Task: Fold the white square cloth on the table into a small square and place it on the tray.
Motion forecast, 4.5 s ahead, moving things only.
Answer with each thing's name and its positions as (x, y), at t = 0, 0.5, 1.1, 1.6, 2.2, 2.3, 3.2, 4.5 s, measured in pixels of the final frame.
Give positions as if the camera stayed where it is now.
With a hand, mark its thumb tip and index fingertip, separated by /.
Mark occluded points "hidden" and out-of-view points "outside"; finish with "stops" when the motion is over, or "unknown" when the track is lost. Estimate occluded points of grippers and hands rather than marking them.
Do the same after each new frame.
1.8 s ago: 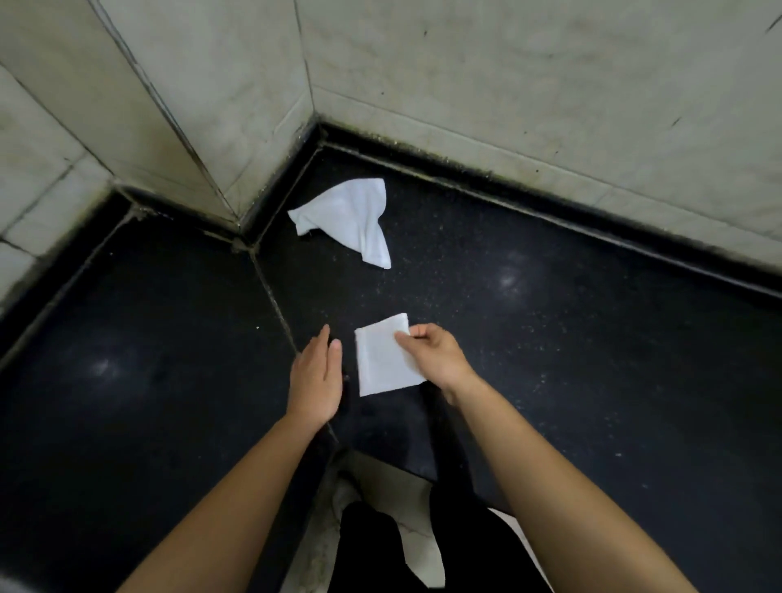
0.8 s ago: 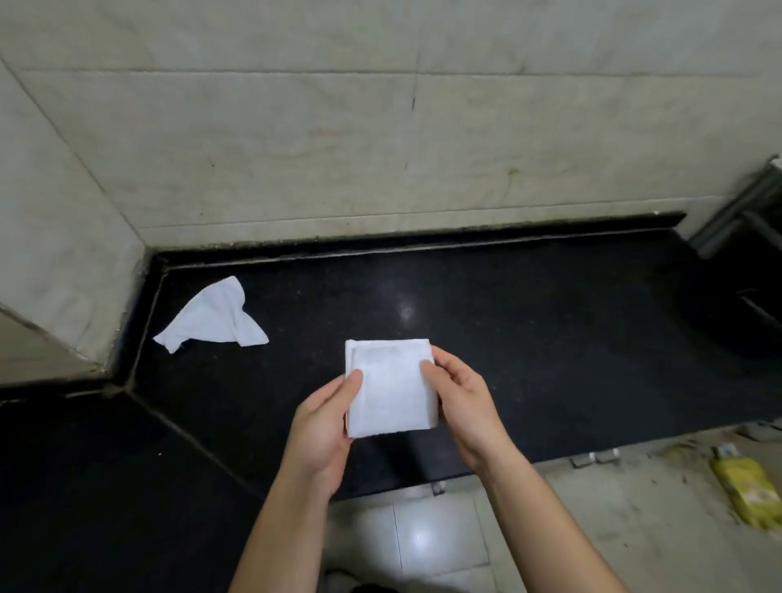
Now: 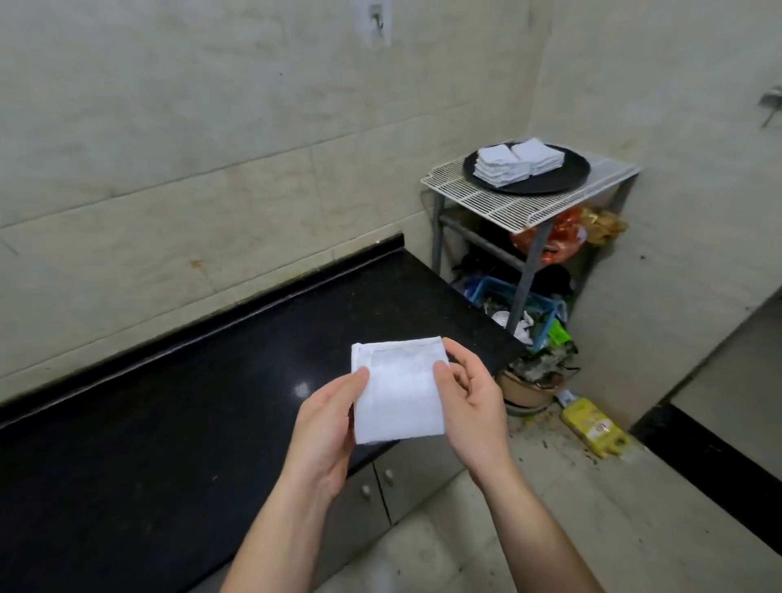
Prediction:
white square cloth: (398, 390) (500, 248) (565, 158) (556, 134) (547, 140) (546, 141) (559, 121) hidden
left hand: (367, 374)/(382, 376) (474, 239)/(481, 244) (544, 156)/(553, 159) (535, 139)/(525, 138) (526, 148)/(519, 147) (526, 149)/(519, 148) (423, 176)/(389, 162) outside
right hand: (438, 365)/(438, 343) (526, 233)/(526, 220) (584, 150)/(583, 141) (563, 134)/(556, 131) (548, 141)/(544, 137) (547, 142)/(543, 138) (458, 157)/(442, 132) outside

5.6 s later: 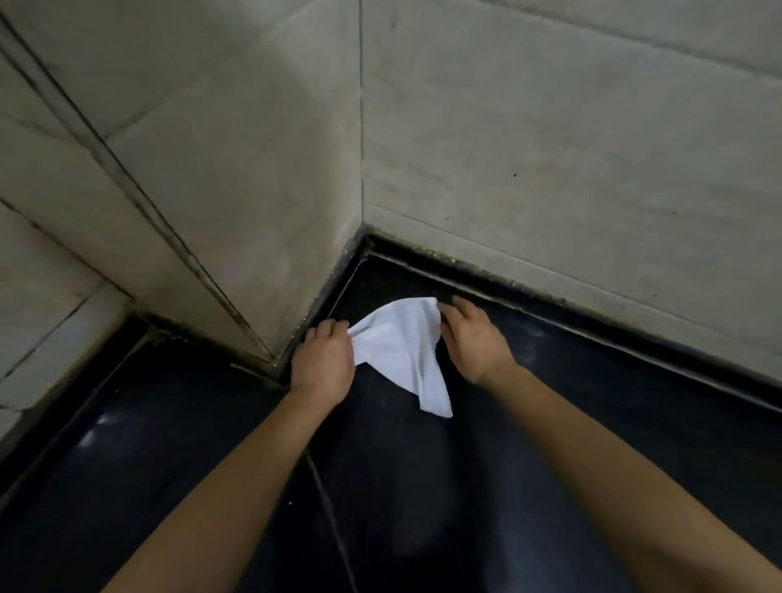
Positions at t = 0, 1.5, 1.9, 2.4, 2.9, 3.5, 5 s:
white square cloth: (401, 345) outside outside (513, 580) (485, 486) (448, 590) (431, 551)
left hand: (345, 343)/(342, 325) outside outside (370, 571)/(370, 517) (372, 563)/(391, 553) outside (384, 584)/(365, 530)
right hand: (445, 328)/(443, 302) (508, 570)/(487, 538) outside (655, 543)/(657, 532) (608, 504)/(618, 513) outside (488, 499)/(475, 481)

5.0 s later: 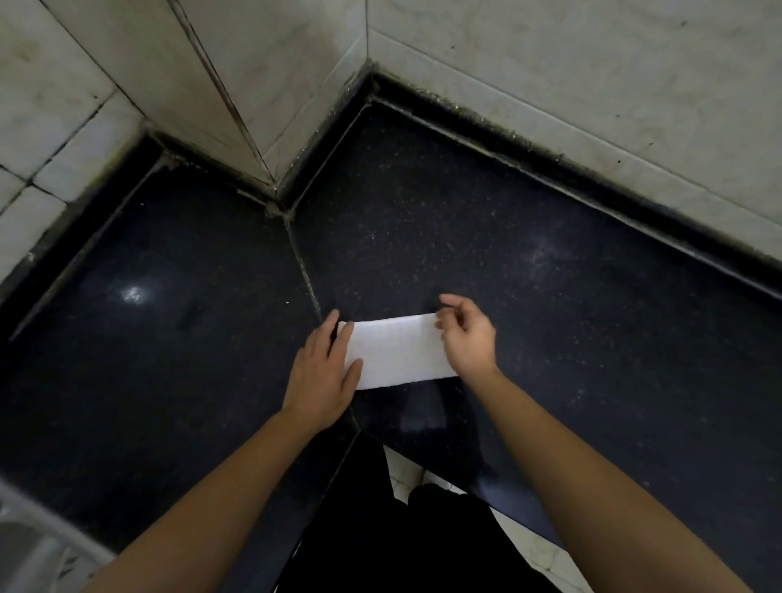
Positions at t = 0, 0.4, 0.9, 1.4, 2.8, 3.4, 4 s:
white square cloth: (398, 351) (396, 351) (404, 346) (407, 349) (368, 350) (369, 358) (369, 357)
left hand: (356, 359)/(345, 324) (359, 378)/(343, 335) (360, 376)/(344, 334) (360, 375)/(344, 332) (331, 408)/(312, 334) (348, 393)/(335, 316) (349, 393)/(334, 315)
right hand: (450, 312)/(441, 300) (436, 316)/(430, 308) (410, 355)/(397, 349) (486, 340)/(491, 343) (339, 382)/(342, 352) (388, 383)/(391, 316) (392, 350)/(399, 341)

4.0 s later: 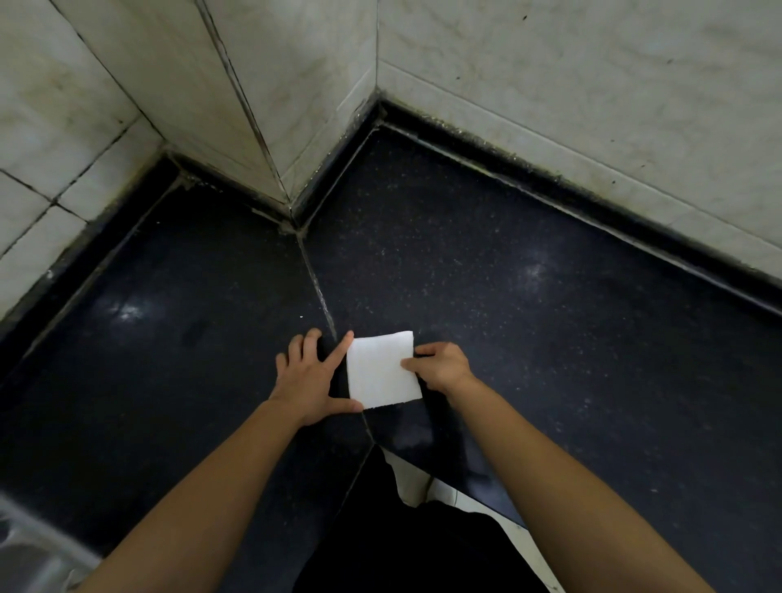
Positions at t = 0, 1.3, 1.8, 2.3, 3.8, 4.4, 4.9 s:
white square cloth: (382, 369) (721, 498) outside outside outside outside outside
left hand: (363, 405)/(348, 328) (718, 462)/(731, 442) outside outside outside outside outside
right hand: (405, 362)/(410, 353) outside outside outside outside outside outside

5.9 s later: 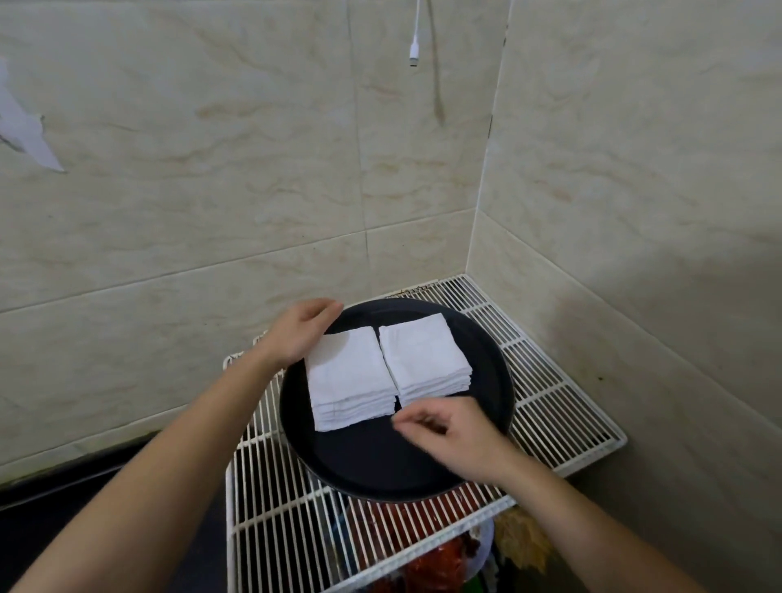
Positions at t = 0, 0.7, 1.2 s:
left hand: (342, 303)/(345, 311) (365, 318)/(362, 349) (271, 318)/(296, 332)
right hand: (402, 426)/(392, 418) (389, 420)/(381, 415) (418, 409)/(411, 410)

